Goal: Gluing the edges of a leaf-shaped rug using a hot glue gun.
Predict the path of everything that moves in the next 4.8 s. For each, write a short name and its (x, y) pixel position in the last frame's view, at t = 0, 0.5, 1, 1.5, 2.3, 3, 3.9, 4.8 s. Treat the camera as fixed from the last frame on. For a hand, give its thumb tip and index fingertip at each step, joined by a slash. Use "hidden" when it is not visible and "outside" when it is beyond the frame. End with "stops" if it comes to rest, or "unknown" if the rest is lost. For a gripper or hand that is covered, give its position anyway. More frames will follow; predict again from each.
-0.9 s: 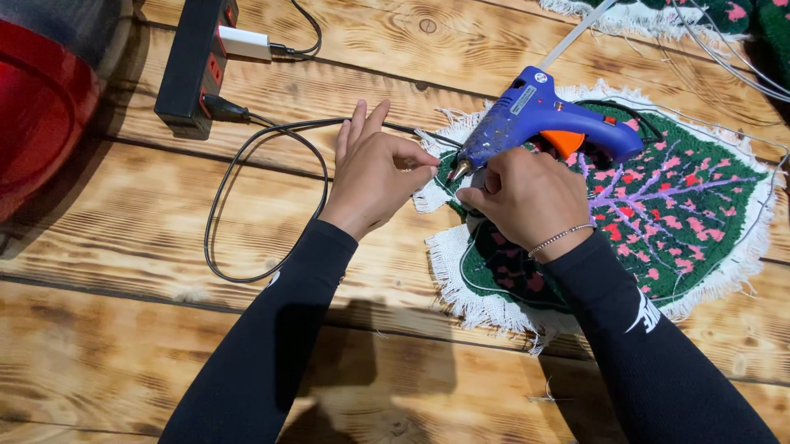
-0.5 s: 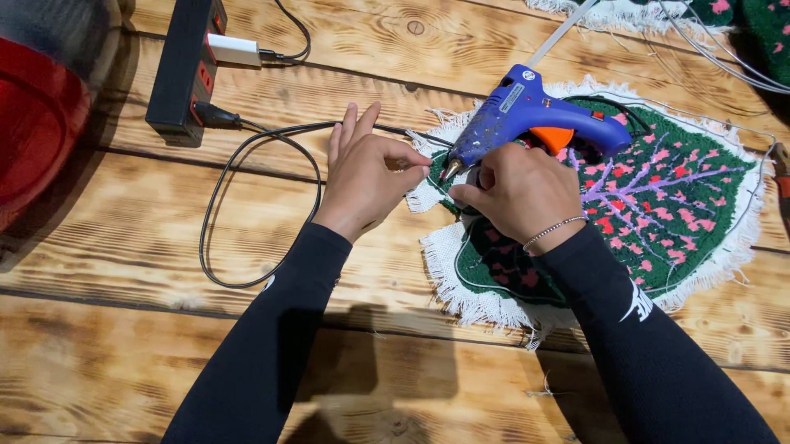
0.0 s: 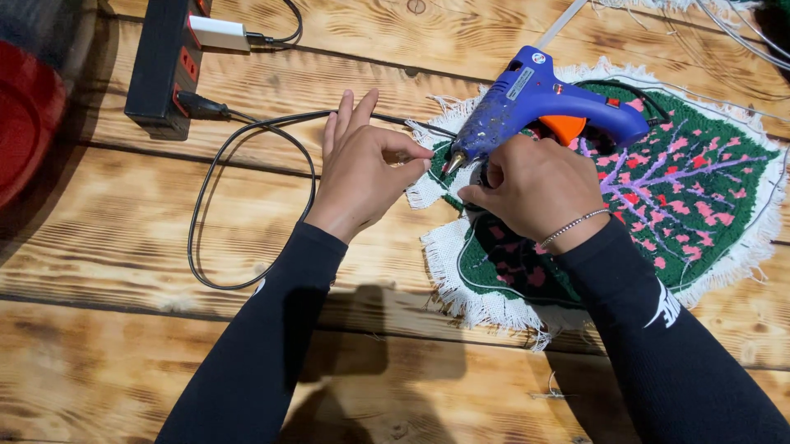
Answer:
right hand: (463, 199)/(506, 192) (467, 198)/(512, 187) (465, 200)/(499, 187) (460, 199)/(504, 194) (456, 193)/(504, 187) (456, 189)/(502, 195) (453, 187)/(489, 196) (463, 197)/(499, 196)

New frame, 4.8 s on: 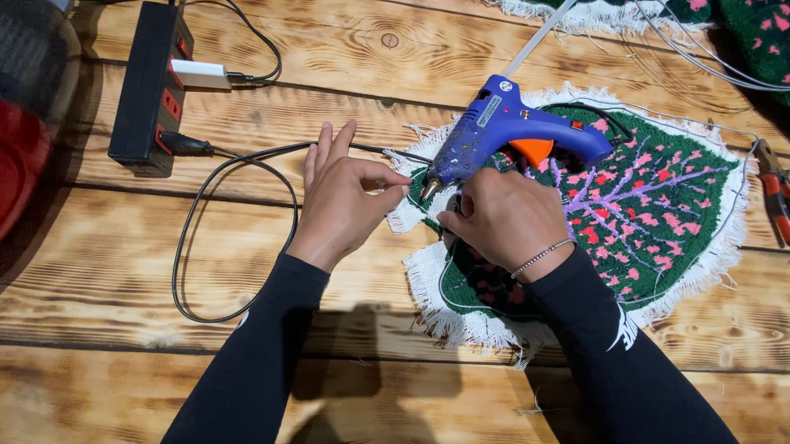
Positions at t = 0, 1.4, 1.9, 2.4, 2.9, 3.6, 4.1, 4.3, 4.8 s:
right hand: (444, 221)/(478, 218) (456, 217)/(490, 207) (444, 221)/(478, 212) (441, 218)/(479, 212) (435, 216)/(475, 214) (500, 192)/(506, 209) (475, 208)/(493, 212) (469, 218)/(485, 222) (452, 226)/(482, 221)

